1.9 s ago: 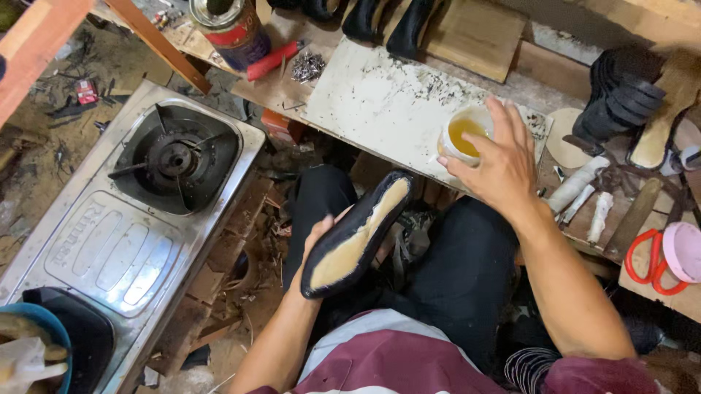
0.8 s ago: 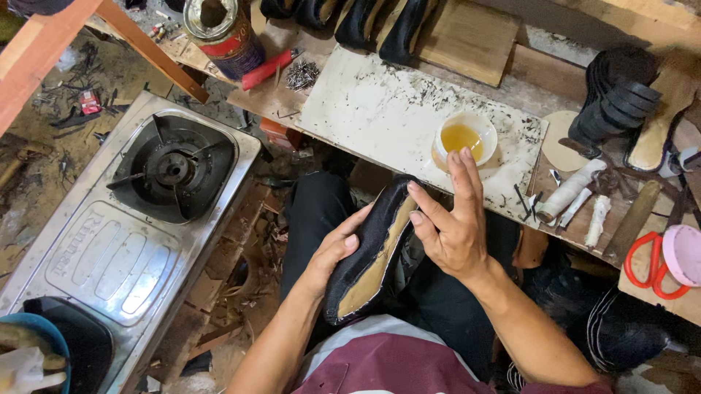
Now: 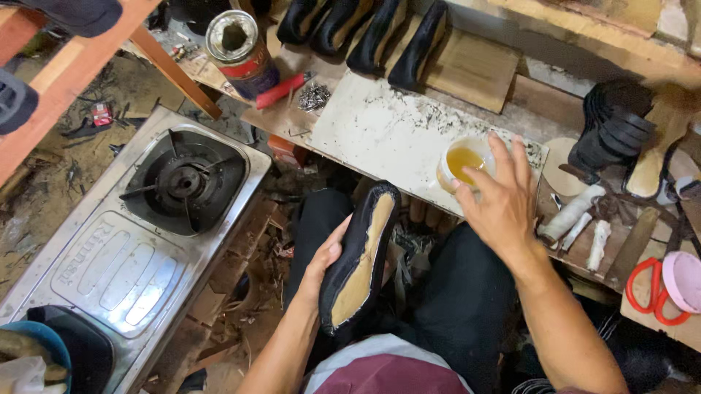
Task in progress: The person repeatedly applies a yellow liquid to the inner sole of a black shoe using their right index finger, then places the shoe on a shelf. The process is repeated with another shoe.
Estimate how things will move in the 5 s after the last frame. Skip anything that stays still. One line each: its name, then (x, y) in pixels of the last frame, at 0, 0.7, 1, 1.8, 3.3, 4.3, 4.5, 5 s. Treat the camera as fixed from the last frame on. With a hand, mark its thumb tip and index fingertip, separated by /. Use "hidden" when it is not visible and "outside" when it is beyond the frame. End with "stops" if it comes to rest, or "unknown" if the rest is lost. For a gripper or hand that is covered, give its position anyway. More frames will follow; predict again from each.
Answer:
black shoe with tan sole: (360, 258) (369, 270) (366, 276) (370, 281) (366, 286) (358, 284) stops
left hand: (337, 246)/(364, 213) (346, 267)/(367, 224) (349, 276)/(369, 228) (353, 274)/(369, 235) (346, 279)/(369, 237) (335, 271)/(354, 237) (335, 270)/(351, 231) (338, 276)/(350, 229)
right hand: (458, 187)/(466, 172) (415, 242)/(408, 209) (400, 245)/(396, 212) (398, 241)/(391, 224) (409, 246)/(403, 221) (438, 201)/(450, 182) (446, 207)/(463, 193) (460, 197)/(469, 195)

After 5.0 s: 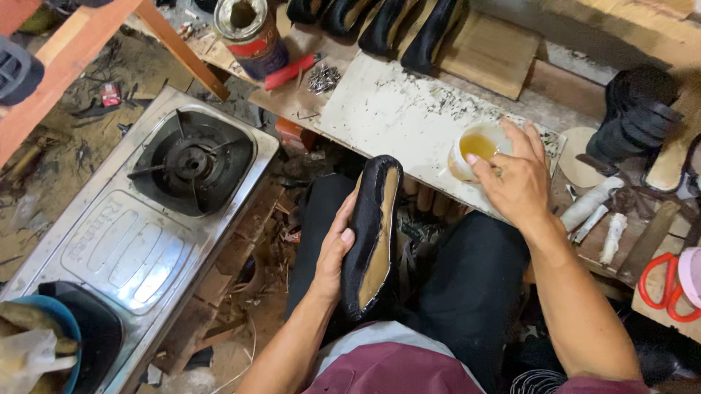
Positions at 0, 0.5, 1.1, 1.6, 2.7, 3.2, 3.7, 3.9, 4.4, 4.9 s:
black shoe with tan sole: (371, 238) (384, 239) (388, 238) (379, 236) (392, 219) (398, 217) (388, 206) (384, 205) (401, 204) (405, 207)
left hand: (349, 231)/(360, 190) (361, 239)/(373, 194) (366, 238)/(374, 196) (360, 228)/(369, 191) (365, 223)/(376, 180) (373, 217)/(382, 179) (361, 204)/(375, 168) (351, 202)/(376, 165) (374, 198)/(393, 162) (381, 195)/(398, 167)
right hand: (471, 163)/(480, 162) (394, 263)/(387, 230) (400, 257)/(390, 240) (395, 263)/(387, 244) (398, 250)/(389, 224) (401, 261)/(388, 241) (451, 161)/(467, 139) (461, 158)/(478, 155) (392, 268)/(382, 241) (398, 259)/(388, 240)

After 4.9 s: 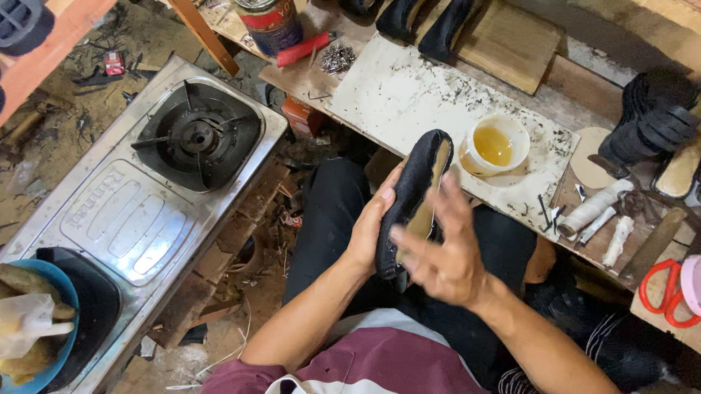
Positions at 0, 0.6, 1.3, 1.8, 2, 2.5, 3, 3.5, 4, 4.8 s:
black shoe with tan sole: (413, 204) (401, 204) (408, 209) (406, 212) (406, 211) (404, 211) (410, 204) (412, 212) (395, 241) (373, 208)
left hand: (390, 190)/(409, 163) (380, 189)/(404, 162) (390, 189)/(415, 174) (392, 186)/(418, 189) (388, 187)/(418, 190) (383, 185)/(412, 188) (386, 192)/(402, 164) (388, 205)/(401, 176) (384, 206)/(418, 197) (350, 212)/(351, 171)
right hand: (404, 255)/(395, 235) (491, 164)/(502, 156) (400, 266)/(390, 243) (399, 265)/(390, 249) (396, 267)/(387, 250) (396, 267)/(392, 248) (400, 280)/(388, 261) (402, 278)/(392, 259) (436, 256)/(414, 215) (416, 235)/(439, 172)

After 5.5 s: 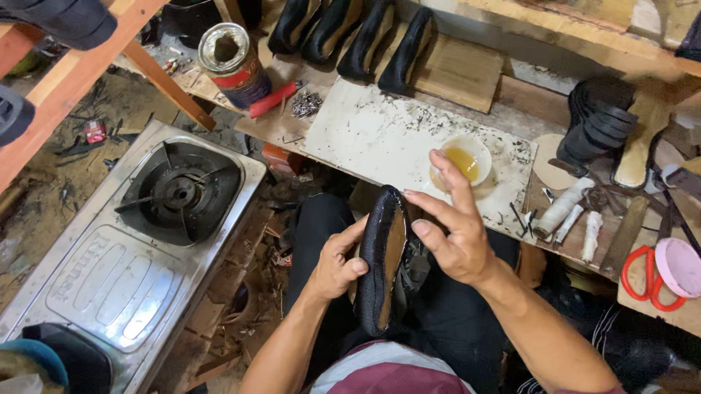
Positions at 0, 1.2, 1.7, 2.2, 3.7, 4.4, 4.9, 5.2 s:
black shoe with tan sole: (381, 260) (388, 261) (360, 240) (358, 251) (381, 259) (387, 269) (340, 182) (311, 16)
left hand: (366, 265)/(378, 212) (378, 258)/(390, 213) (330, 224)/(358, 221) (329, 251)/(355, 226) (352, 254)/(382, 226) (342, 258)/(362, 245) (278, 222)/(310, 197) (251, 68)/(279, 58)
right hand: (420, 227)/(410, 198) (406, 235)/(395, 219) (445, 174)/(457, 152) (444, 184)/(462, 169) (428, 237)/(425, 209) (447, 223)/(453, 169) (469, 223)/(471, 185) (420, 280)/(415, 260)

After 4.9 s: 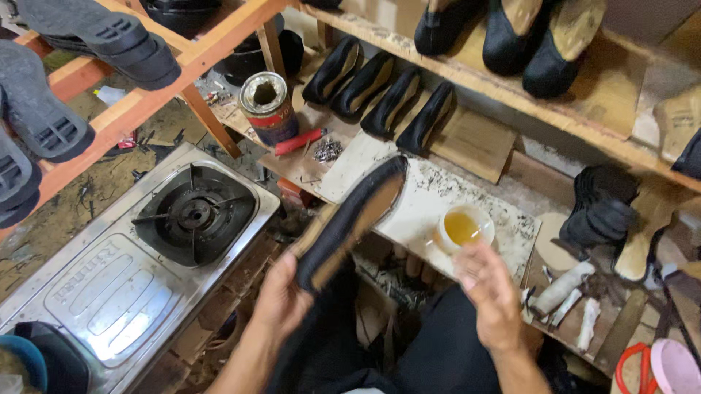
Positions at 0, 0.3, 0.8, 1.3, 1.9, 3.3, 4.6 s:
black shoe with tan sole: (350, 222) (349, 76) outside outside outside (352, 37) hidden
black shoe with tan sole: (447, 22) (447, 22) (447, 22) (447, 22) (447, 22) (385, 225) (375, 316)
left hand: (287, 251)/(320, 231) (289, 111)/(314, 105) outside (339, 8)/(349, 39) (338, 6)/(351, 23) (348, 223)/(384, 219) (350, 313)/(369, 274)
right hand: (468, 281)/(474, 244) (413, 331)/(410, 309) (406, 325)/(403, 307) (392, 327)/(391, 307) (391, 330)/(391, 311) (398, 338)/(399, 320) (462, 284)/(465, 287)

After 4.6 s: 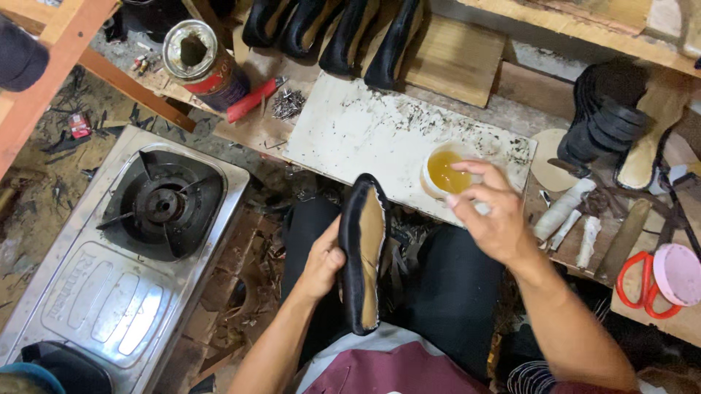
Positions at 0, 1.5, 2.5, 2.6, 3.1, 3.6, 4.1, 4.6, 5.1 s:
black shoe with tan sole: (363, 253) (364, 257) (378, 270) (379, 270) (379, 272) (379, 269) stops
left hand: (338, 254)/(355, 209) (331, 254)/(349, 206) (367, 288)/(375, 219) (370, 287)/(376, 218) (368, 282)/(377, 217) (366, 273)/(376, 212) (363, 266)/(374, 207) (368, 274)/(375, 214) (367, 258)/(378, 203)
right hand: (451, 202)/(455, 205) (436, 198)/(443, 179) (406, 236)/(389, 213) (402, 236)/(391, 213) (398, 242)/(389, 222) (400, 238)/(392, 217) (392, 253)/(381, 241) (406, 226)/(396, 208) (392, 251)/(383, 240)

